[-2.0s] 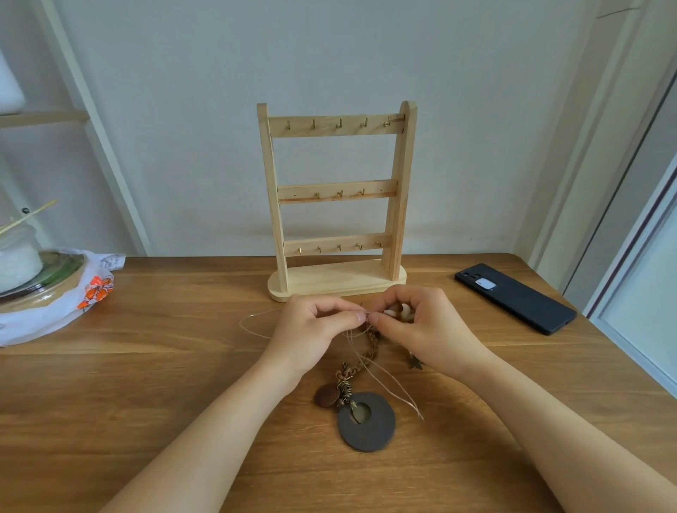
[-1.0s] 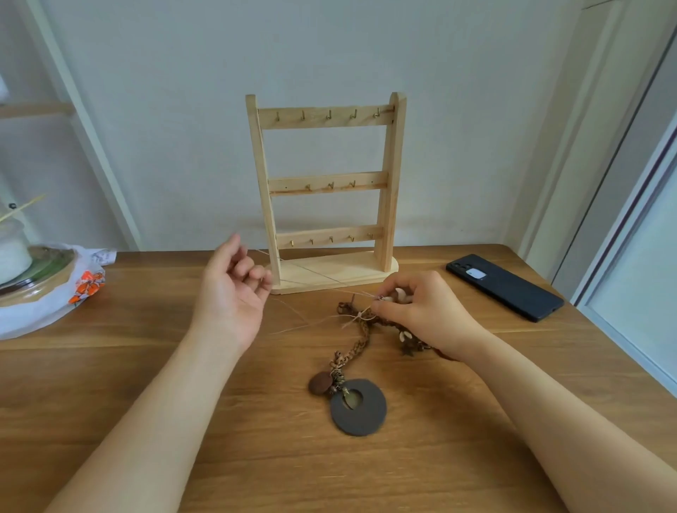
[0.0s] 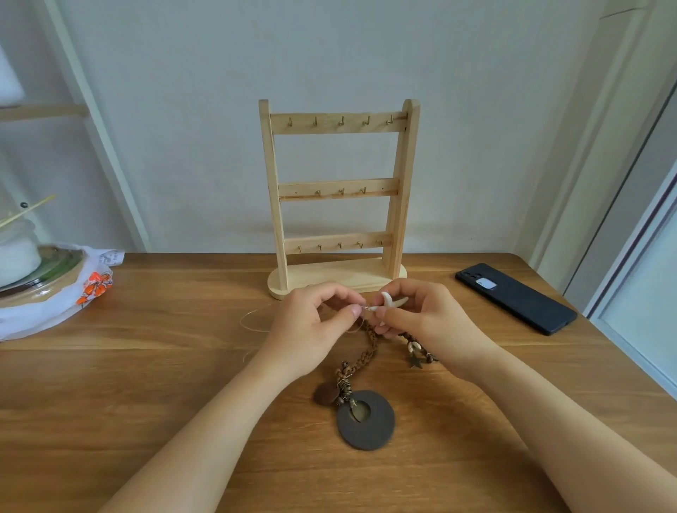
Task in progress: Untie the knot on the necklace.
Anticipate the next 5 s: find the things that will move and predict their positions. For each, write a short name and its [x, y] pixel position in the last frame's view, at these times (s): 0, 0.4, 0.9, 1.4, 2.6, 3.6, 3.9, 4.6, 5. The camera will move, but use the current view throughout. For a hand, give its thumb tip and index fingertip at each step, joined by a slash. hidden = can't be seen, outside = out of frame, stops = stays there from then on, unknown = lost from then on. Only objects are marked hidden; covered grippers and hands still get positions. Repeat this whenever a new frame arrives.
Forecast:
starfish pendant necklace with thin cord: [379, 307] [379, 313] [381, 312] [384, 307] [363, 316] [371, 348] [373, 337] [378, 322] [371, 332]
left hand: [356, 305]/[364, 304] [353, 307]/[357, 306] [361, 318]/[359, 319] [335, 282]/[340, 278] [361, 316]/[359, 312] [369, 334]/[365, 329] [367, 317]/[367, 320] [350, 290]/[356, 290] [361, 308]/[365, 315]
right hand: [375, 312]/[372, 308] [372, 320]/[371, 323] [370, 320]/[368, 326] [372, 313]/[368, 313] [369, 318]/[364, 309] [373, 337]/[373, 334] [374, 322]/[376, 321] [380, 310]/[385, 309] [376, 319]/[378, 318]

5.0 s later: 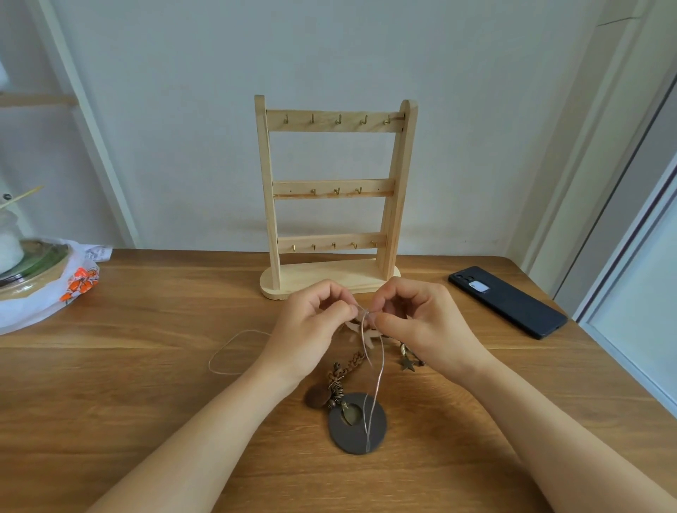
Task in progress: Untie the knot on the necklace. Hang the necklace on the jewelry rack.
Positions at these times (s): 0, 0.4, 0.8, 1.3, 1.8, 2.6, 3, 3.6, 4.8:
starfish pendant necklace with thin cord: [365, 333] [365, 342] [361, 339] [366, 345] [362, 307] [285, 282] [359, 257] [363, 280] [355, 294]
left hand: [355, 308]/[359, 315] [357, 316]/[365, 318] [351, 312]/[362, 318] [355, 310]/[366, 312] [328, 290]/[319, 293] [273, 268]/[256, 220] [226, 228]/[260, 239] [217, 270]/[218, 269] [282, 240]/[296, 265]
right hand: [370, 319]/[372, 319] [373, 325]/[373, 323] [370, 325]/[370, 322] [371, 328]/[371, 325] [379, 309]/[379, 308] [409, 273]/[400, 279] [468, 268]/[457, 266] [487, 267]/[485, 264] [386, 298]/[377, 286]

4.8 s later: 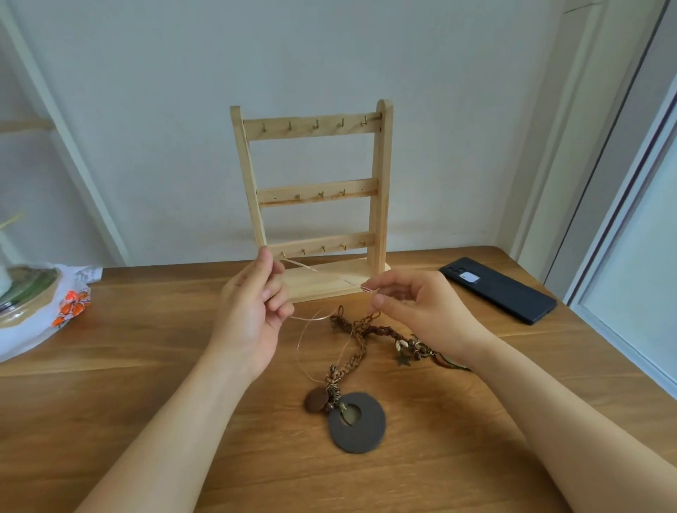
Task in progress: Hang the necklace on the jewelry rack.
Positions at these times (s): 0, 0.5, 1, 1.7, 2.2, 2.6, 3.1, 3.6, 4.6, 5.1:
starfish pendant necklace with thin cord: [344, 296] [330, 319] [299, 176] [283, 190] [299, 182] [316, 168] [307, 205] [305, 220] [299, 205] [298, 207]
left hand: [266, 250]/[282, 273] [267, 246]/[283, 247] [237, 152]/[245, 155] [254, 180]/[258, 179] [255, 170]/[260, 164] [266, 167]/[271, 163] [281, 196]/[289, 195] [297, 230]/[297, 222] [304, 228]/[302, 210] [303, 230]/[301, 209]
right hand: [375, 297]/[365, 286] [308, 248]/[308, 258] [269, 106]/[273, 114] [279, 122]/[271, 128] [287, 114]/[283, 120] [301, 101]/[300, 105] [304, 169]/[300, 167] [311, 209]/[311, 207] [314, 215]/[302, 206] [309, 234]/[305, 243]

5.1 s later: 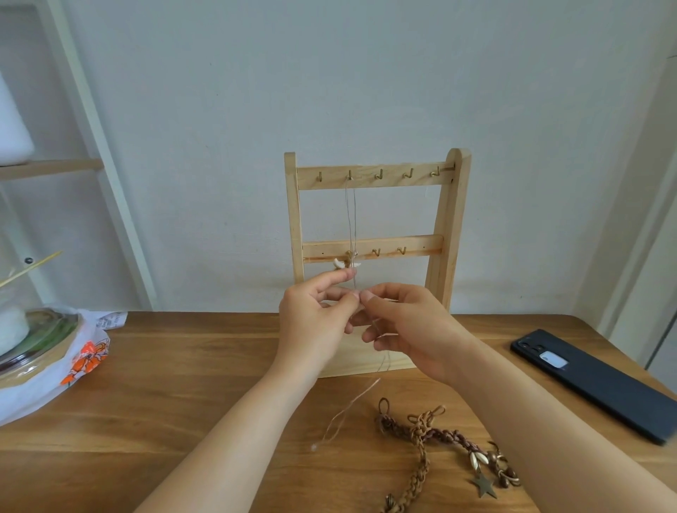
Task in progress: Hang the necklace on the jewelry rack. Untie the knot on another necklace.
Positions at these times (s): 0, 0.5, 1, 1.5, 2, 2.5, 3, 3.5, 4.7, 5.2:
starfish pendant necklace with thin cord: [350, 263] [374, 268] [365, 269] [356, 272] [351, 291] [339, 296] [343, 287] [345, 281] [344, 275] [347, 279]
left hand: [354, 292]/[353, 266] [354, 260]/[342, 248] [373, 258]/[348, 263] [352, 275]/[348, 278] [348, 278]/[352, 296] [343, 307]/[348, 294] [344, 301]/[347, 293] [342, 299]/[343, 289] [322, 334]/[323, 312] [405, 424]/[394, 411]
right hand: [362, 298]/[355, 306] [355, 303]/[355, 320] [356, 311]/[364, 332] [362, 308]/[369, 331] [349, 312]/[345, 335] [356, 319]/[353, 345] [373, 276]/[358, 288] [355, 230]/[339, 245] [350, 279]/[345, 303] [450, 360]/[440, 364]

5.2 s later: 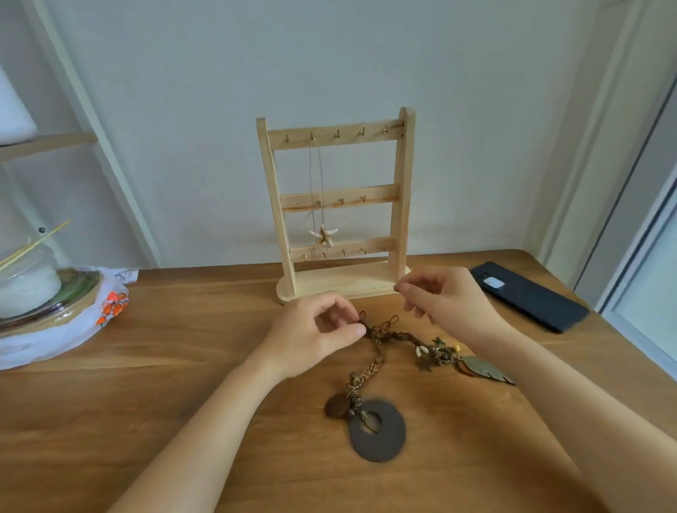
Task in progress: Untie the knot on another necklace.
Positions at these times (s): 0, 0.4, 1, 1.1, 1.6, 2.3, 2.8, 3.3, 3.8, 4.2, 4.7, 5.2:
braided necklace with dark disc pendant: [358, 406] [360, 403] [376, 387] [379, 385] [391, 395] [394, 393] [396, 395] [394, 395] [395, 393] [399, 399] [395, 392] [395, 385]
left hand: [364, 327]/[357, 321] [372, 376]/[368, 361] [382, 331]/[379, 334] [374, 318]/[374, 327] [370, 319]/[374, 316] [365, 319]/[372, 328] [368, 319]/[372, 317] [359, 319]/[364, 310] [380, 329]/[381, 330] [374, 331]/[384, 325] [381, 338]/[378, 331] [347, 305]/[350, 313]
right hand: [401, 284]/[394, 288] [416, 339]/[398, 304] [390, 321]/[385, 321] [391, 318]/[389, 321] [384, 331]/[383, 340] [396, 322]/[397, 316] [399, 331]/[386, 315] [390, 318]/[388, 319] [397, 311]/[397, 315] [392, 329]/[382, 312] [380, 344]/[375, 339] [387, 329]/[381, 323]

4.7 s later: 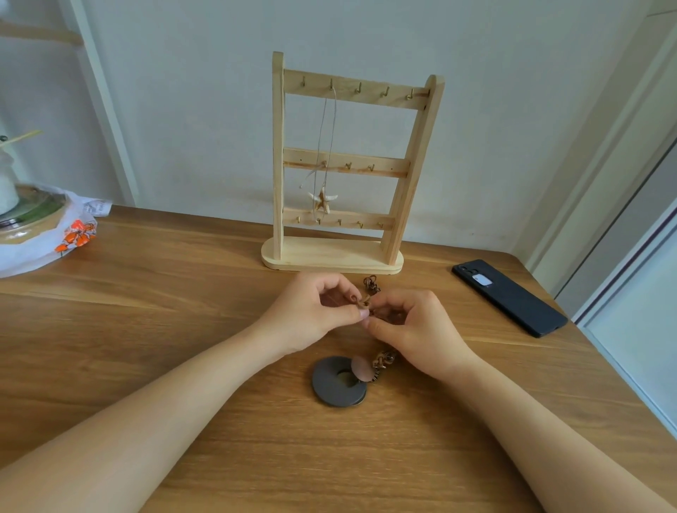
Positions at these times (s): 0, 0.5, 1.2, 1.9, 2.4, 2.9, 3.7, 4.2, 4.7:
braided necklace with dark disc pendant: [373, 365] [374, 358] [374, 354] [374, 356] [377, 351] [385, 345] [384, 353] [384, 356] [396, 350]
left hand: [366, 309]/[364, 303] [337, 271]/[339, 279] [356, 287]/[356, 303] [350, 293]/[357, 284] [345, 307]/[345, 306] [331, 281]/[321, 272] [354, 303]/[356, 299] [330, 284]/[344, 275] [329, 296]/[344, 299]
right hand: [363, 316]/[359, 311] [373, 302]/[367, 296] [368, 309]/[363, 298] [370, 311]/[365, 299] [376, 304]/[380, 296] [383, 300]/[386, 293] [378, 308]/[377, 299] [366, 313]/[368, 306] [380, 302]/[380, 297]

